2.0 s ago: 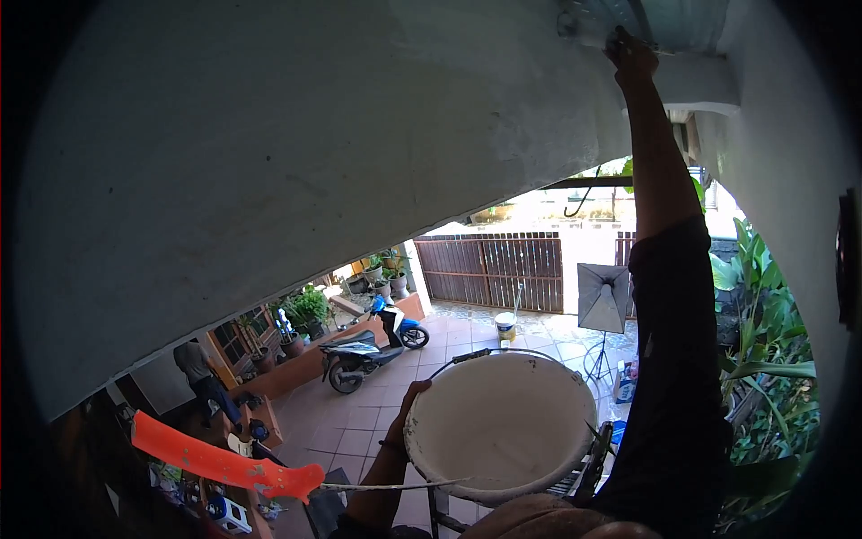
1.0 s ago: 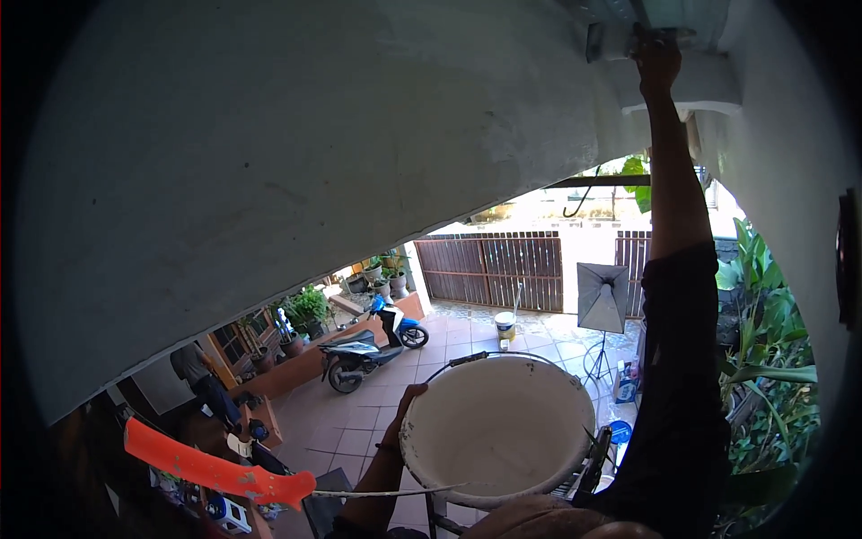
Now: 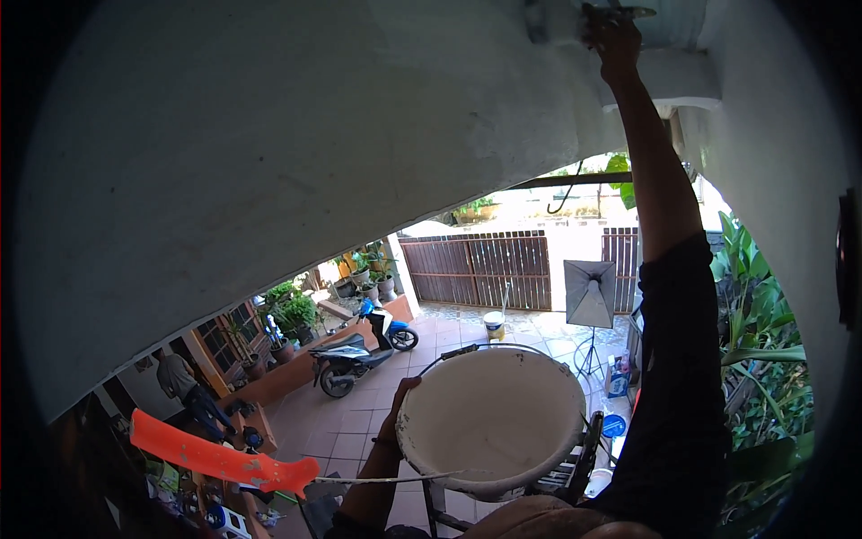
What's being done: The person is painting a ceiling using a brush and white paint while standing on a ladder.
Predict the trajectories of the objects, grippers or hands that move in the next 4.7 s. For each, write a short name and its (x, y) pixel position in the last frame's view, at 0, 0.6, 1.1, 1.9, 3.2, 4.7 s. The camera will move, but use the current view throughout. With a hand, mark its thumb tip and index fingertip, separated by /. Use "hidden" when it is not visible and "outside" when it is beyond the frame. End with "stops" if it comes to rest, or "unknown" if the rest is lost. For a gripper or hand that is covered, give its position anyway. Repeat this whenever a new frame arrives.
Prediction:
wide paintbrush: (579, 18) outside (577, 31) (526, 48) (549, 29) (584, 22)
right hand: (598, 13)/(594, 15) outside (597, 31)/(594, 31) outside/(538, 1) outside outside

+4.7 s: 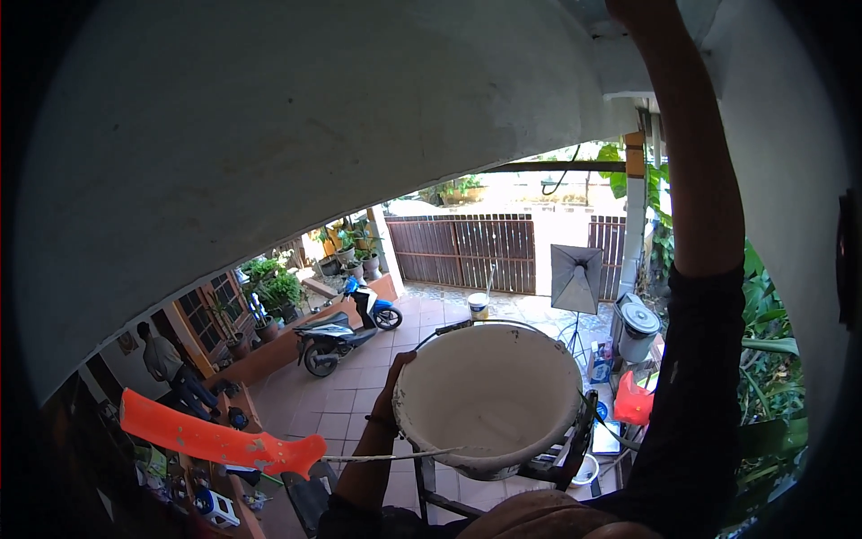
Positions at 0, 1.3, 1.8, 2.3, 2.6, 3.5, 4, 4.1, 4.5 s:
wide paintbrush: (598, 8) (537, 87) (623, 120) (571, 112) (564, 147) (607, 145) (543, 56) (470, 48) (591, 55)
left hand: (413, 359)/(433, 364) (404, 358)/(427, 364) (410, 351)/(431, 361) (405, 356)/(429, 359) (404, 358)/(427, 361) (407, 367)/(413, 352) (401, 356)/(427, 360) stops
right hand: outside (595, 106)/(594, 71) (624, 118)/(628, 118) (626, 57)/(638, 54) (590, 158)/(597, 134) (635, 146)/(625, 137) (550, 22)/(550, 12) outside (618, 66)/(615, 54)

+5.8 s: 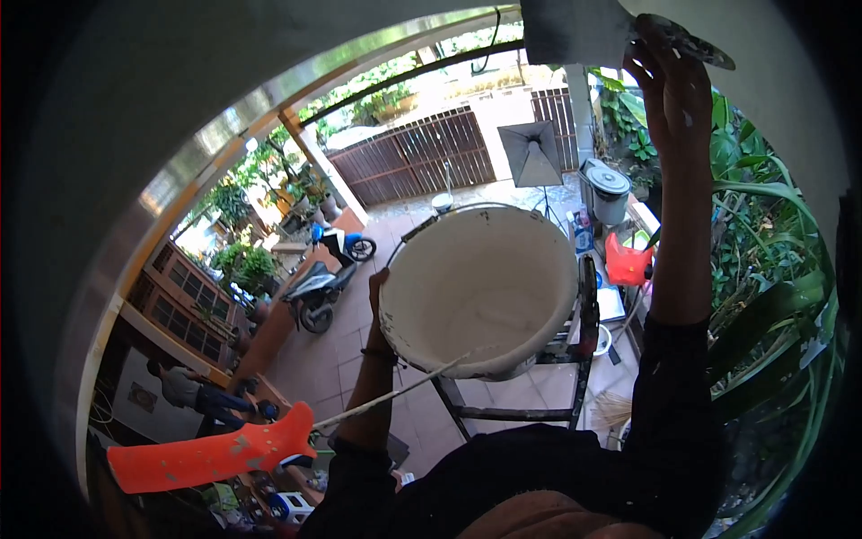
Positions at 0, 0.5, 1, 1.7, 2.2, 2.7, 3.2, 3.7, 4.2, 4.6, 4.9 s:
wide paintbrush: (620, 30) (492, 188) (478, 278) (478, 276) (502, 242) (515, 212) (576, 0) outside outside outside outside
left hand: (384, 273)/(411, 268) (380, 277)/(408, 271) (385, 268)/(416, 267) (383, 272)/(414, 270) (393, 270)/(419, 272) (386, 277)/(410, 275) (384, 282)/(405, 281) (379, 282)/(397, 275) (378, 287)/(391, 280) stops
right hand: (667, 48)/(653, 27) (492, 189)/(491, 167) (476, 276)/(468, 261) (483, 282)/(473, 272) (506, 253)/(515, 237) (524, 197)/(530, 190) (588, 17)/(587, 1) outside outside outside outside

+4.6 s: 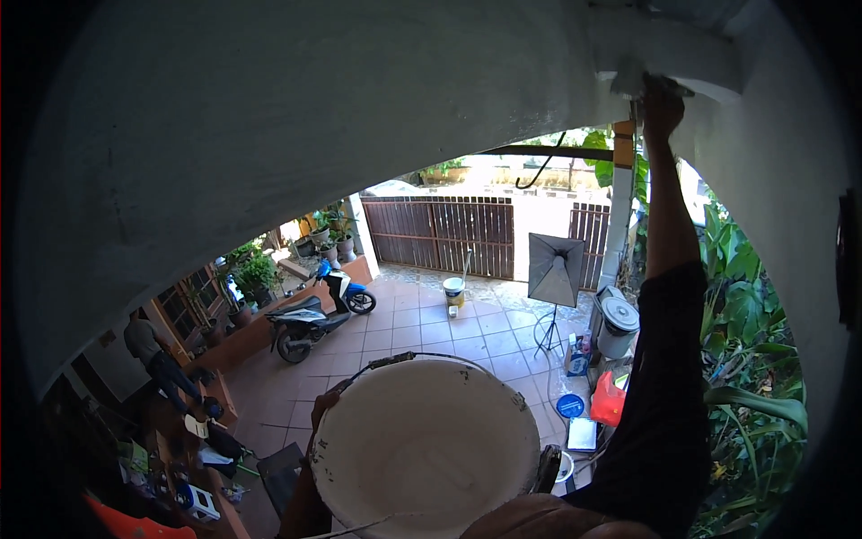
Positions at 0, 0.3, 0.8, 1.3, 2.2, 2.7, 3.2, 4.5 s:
wide paintbrush: (644, 82) (622, 74) (642, 130) (654, 118) (622, 96) (634, 101) (624, 70) (646, 40)
left hand: (333, 399)/(350, 392) (340, 394)/(351, 393) (348, 398)/(358, 396) (344, 398)/(355, 396) (346, 390)/(356, 388) (343, 381)/(351, 376) (338, 388)/(345, 383) (328, 395)/(333, 387)
right hand: (641, 75)/(645, 77) (625, 68)/(626, 72) (650, 119)/(657, 123) (650, 119)/(656, 117) (630, 92)/(627, 90) (626, 94)/(637, 96) (618, 67)/(630, 66) (652, 13)/(648, 17)

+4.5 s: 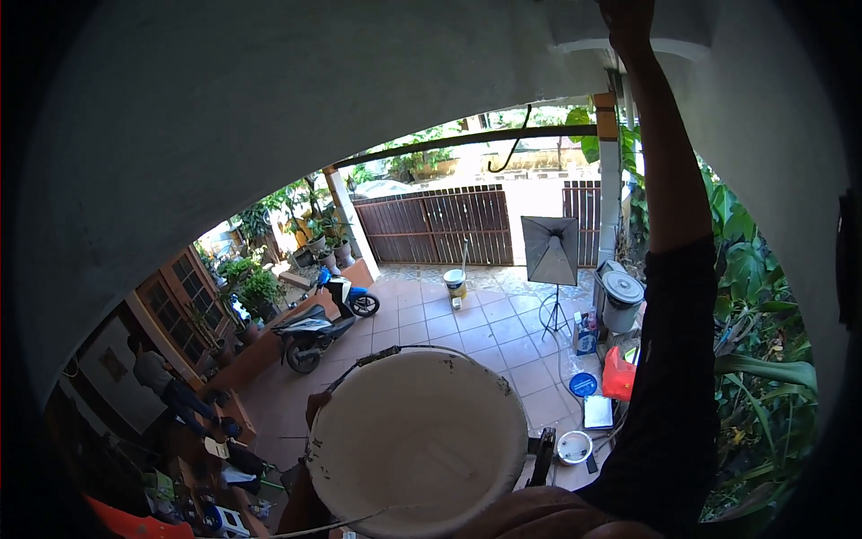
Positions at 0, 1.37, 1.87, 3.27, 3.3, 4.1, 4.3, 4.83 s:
wide paintbrush: (595, 5) outside (561, 7) outside outside (597, 57) (579, 47) (457, 347)
left hand: (326, 399)/(330, 391) (328, 393)/(341, 391) (329, 395)/(338, 395) (331, 391)/(354, 392) (332, 391)/(354, 392) (337, 385)/(357, 385) (335, 391)/(354, 391) (339, 381)/(363, 380)
right hand: outside outside (560, 3)/(569, 3) outside (608, 5)/outside (582, 52)/(599, 56) (586, 53)/(580, 46) (481, 356)/(470, 328)

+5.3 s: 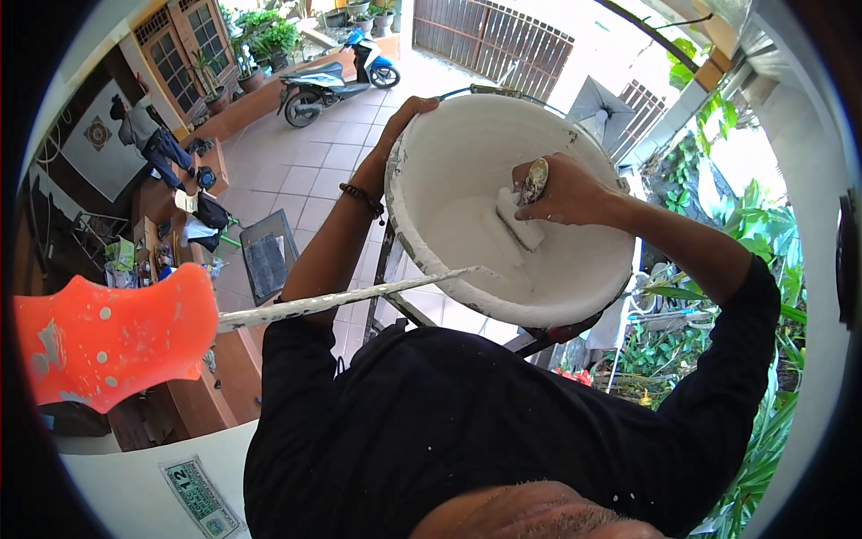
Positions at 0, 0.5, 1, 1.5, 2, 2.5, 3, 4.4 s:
wide paintbrush: (523, 202) (541, 158) (607, 149) hidden hidden hidden hidden hidden
left hand: (431, 102)/(442, 118) (429, 102)/(443, 115) (423, 110)/(447, 124) (417, 107)/(436, 122) (411, 111)/(426, 123) (378, 115)/(386, 125) (390, 114)/(399, 124) (399, 118)/(414, 129)
right hand: (526, 210)/(530, 193) (543, 171)/(556, 155) (629, 150)/(627, 151) unknown

